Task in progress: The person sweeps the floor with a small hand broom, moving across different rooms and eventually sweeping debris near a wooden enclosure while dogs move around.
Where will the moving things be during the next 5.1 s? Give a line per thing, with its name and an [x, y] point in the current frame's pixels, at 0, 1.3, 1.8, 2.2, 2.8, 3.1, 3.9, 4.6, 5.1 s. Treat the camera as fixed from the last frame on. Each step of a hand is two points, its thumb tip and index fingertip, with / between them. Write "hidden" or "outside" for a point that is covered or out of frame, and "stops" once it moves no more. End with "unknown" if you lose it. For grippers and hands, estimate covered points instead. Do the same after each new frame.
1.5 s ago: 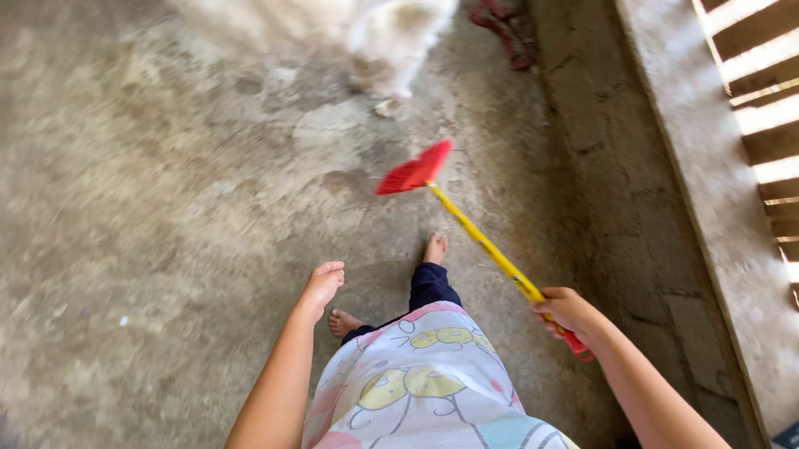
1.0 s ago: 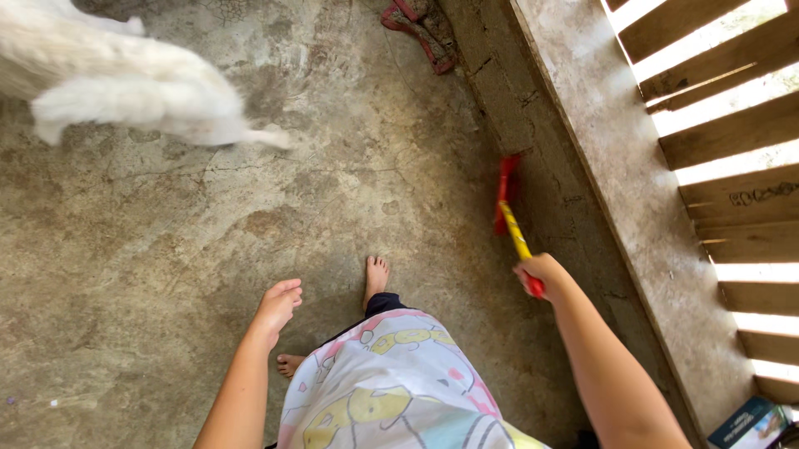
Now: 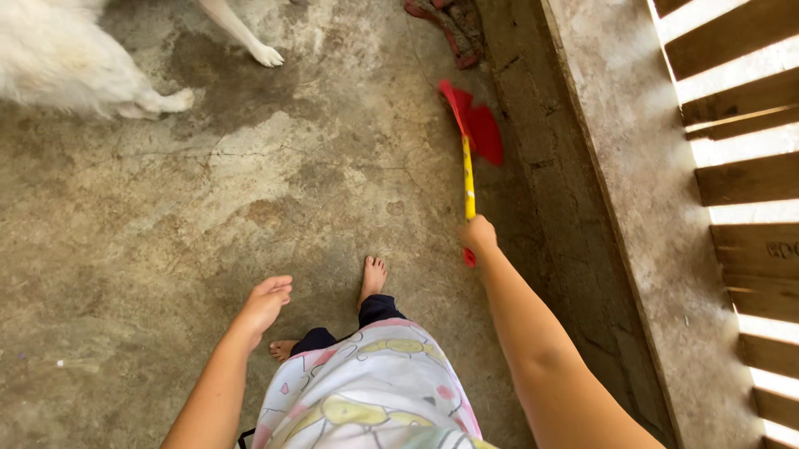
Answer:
red broom with yellow handle: [468, 163] [400, 187] outside outside [28, 390] outside outside outside outside
left hand: [287, 293]/[292, 278] [180, 351]/[186, 339] [112, 428]/[118, 411] outside [110, 442]/[121, 430] [110, 434]/[120, 423] outside outside outside
right hand: [467, 231]/[471, 231] [388, 254]/[392, 254] [49, 267]/[51, 272] [13, 370]/[23, 364] [11, 324]/[23, 324] outside outside outside outside

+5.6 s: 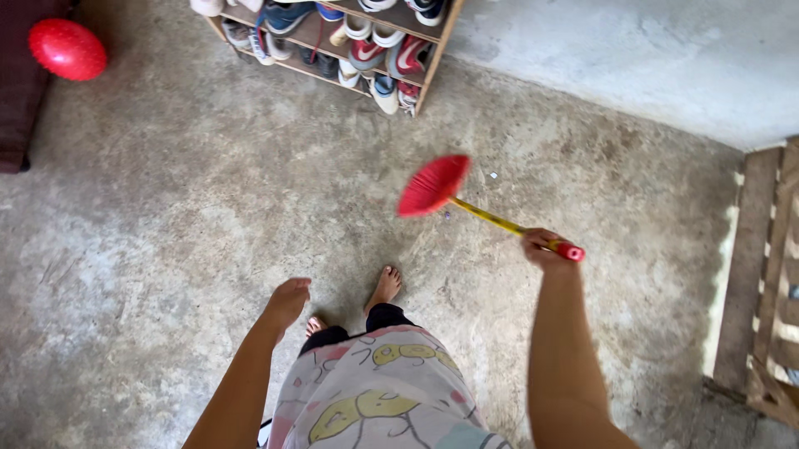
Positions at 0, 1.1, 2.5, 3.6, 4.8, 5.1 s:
red broom with yellow handle: [474, 211] [211, 108] [415, 237] [376, 126] [543, 50] [605, 144]
left hand: [305, 293]/[311, 283] [193, 233]/[202, 221] [320, 254]/[325, 242] [350, 165]/[354, 160] [448, 128]/[448, 127] [490, 119]/[489, 117]
right hand: [526, 223]/[531, 224] [225, 114]/[229, 116] [462, 274]/[454, 276] [425, 140]/[419, 140] [565, 85]/[571, 89] [639, 200]/[643, 205]

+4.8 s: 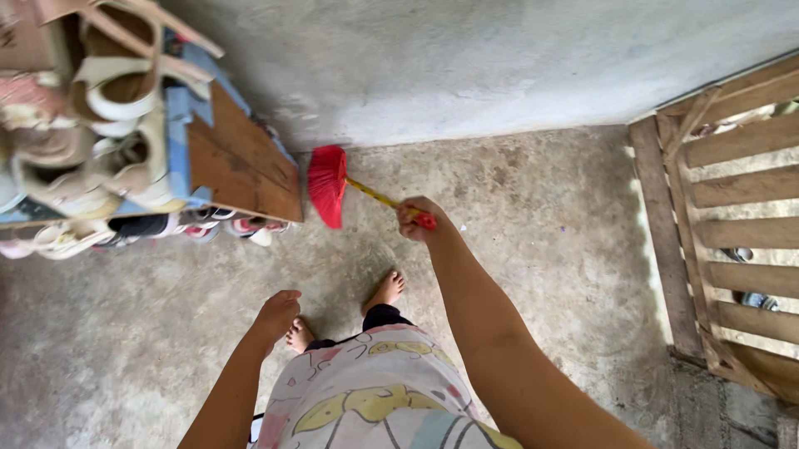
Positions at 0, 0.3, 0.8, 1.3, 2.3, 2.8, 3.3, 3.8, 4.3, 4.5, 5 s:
red broom with yellow handle: [361, 188] [462, 243] [516, 257] [443, 195] [540, 186] [664, 211] [665, 192] [727, 151] [772, 245] outside [699, 261]
left hand: [295, 307]/[300, 294] [335, 275]/[339, 264] [372, 254]/[377, 247] [396, 186]/[399, 185] [527, 145]/[527, 147] [570, 160]/[569, 163] [605, 155]/[602, 159] [638, 131]/[633, 138] [666, 147]/[658, 155] [668, 161]/[660, 171] [667, 162]/[658, 172]
right hand: [397, 212]/[404, 214] [510, 293]/[514, 298] [480, 304]/[484, 300] [450, 234]/[452, 240] [552, 225]/[554, 229] [615, 212]/[619, 220] [637, 198]/[634, 204] [713, 179]/[714, 179] [736, 242]/[732, 243] [764, 232]/[765, 239] [667, 248]/[661, 250]

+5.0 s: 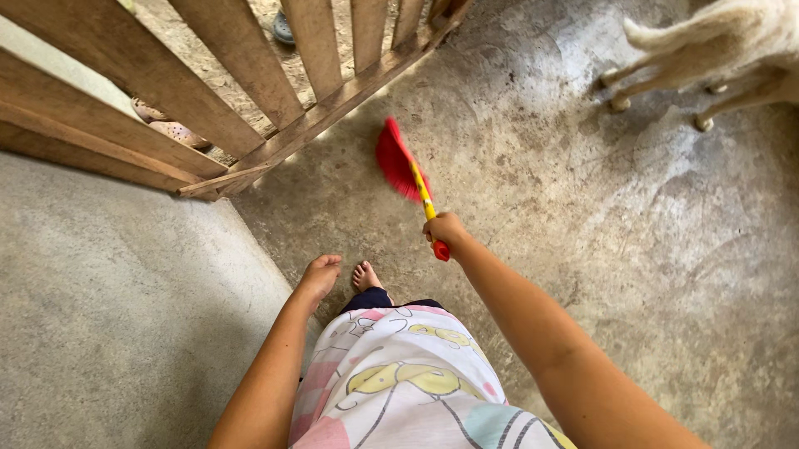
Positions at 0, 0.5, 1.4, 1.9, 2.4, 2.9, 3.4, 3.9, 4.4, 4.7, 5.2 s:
red broom with yellow handle: [419, 185] [490, 235] [504, 380] [461, 131] [571, 133] [619, 181] outside [582, 16] outside outside outside
left hand: [337, 270]/[341, 258] [468, 285]/[466, 287] [481, 398]/[476, 401] [446, 162]/[440, 164] [481, 144]/[466, 142] [453, 88]/[444, 96] [436, 84]/[426, 92] [508, 33]/[502, 42] outside outside outside
right hand: [428, 229]/[428, 229] [498, 307]/[508, 296] [481, 395]/[487, 405] [442, 158]/[448, 161] [566, 221]/[550, 219] [584, 197]/[587, 204] [564, 33]/[564, 39] [590, 69]/[583, 71] [691, 13]/[683, 19] [733, 6]/[728, 13] outside

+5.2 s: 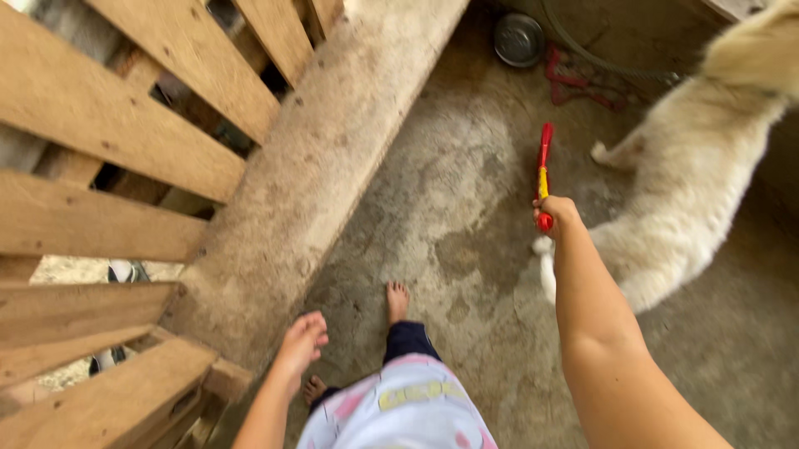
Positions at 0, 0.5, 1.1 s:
red broom with yellow handle: [543, 177] [458, 118] [482, 188]
left hand: [318, 325]/[322, 319] [330, 342]/[327, 338] [332, 316]/[331, 308]
right hand: [533, 202]/[532, 202] [447, 170]/[454, 169] [518, 247]/[519, 231]

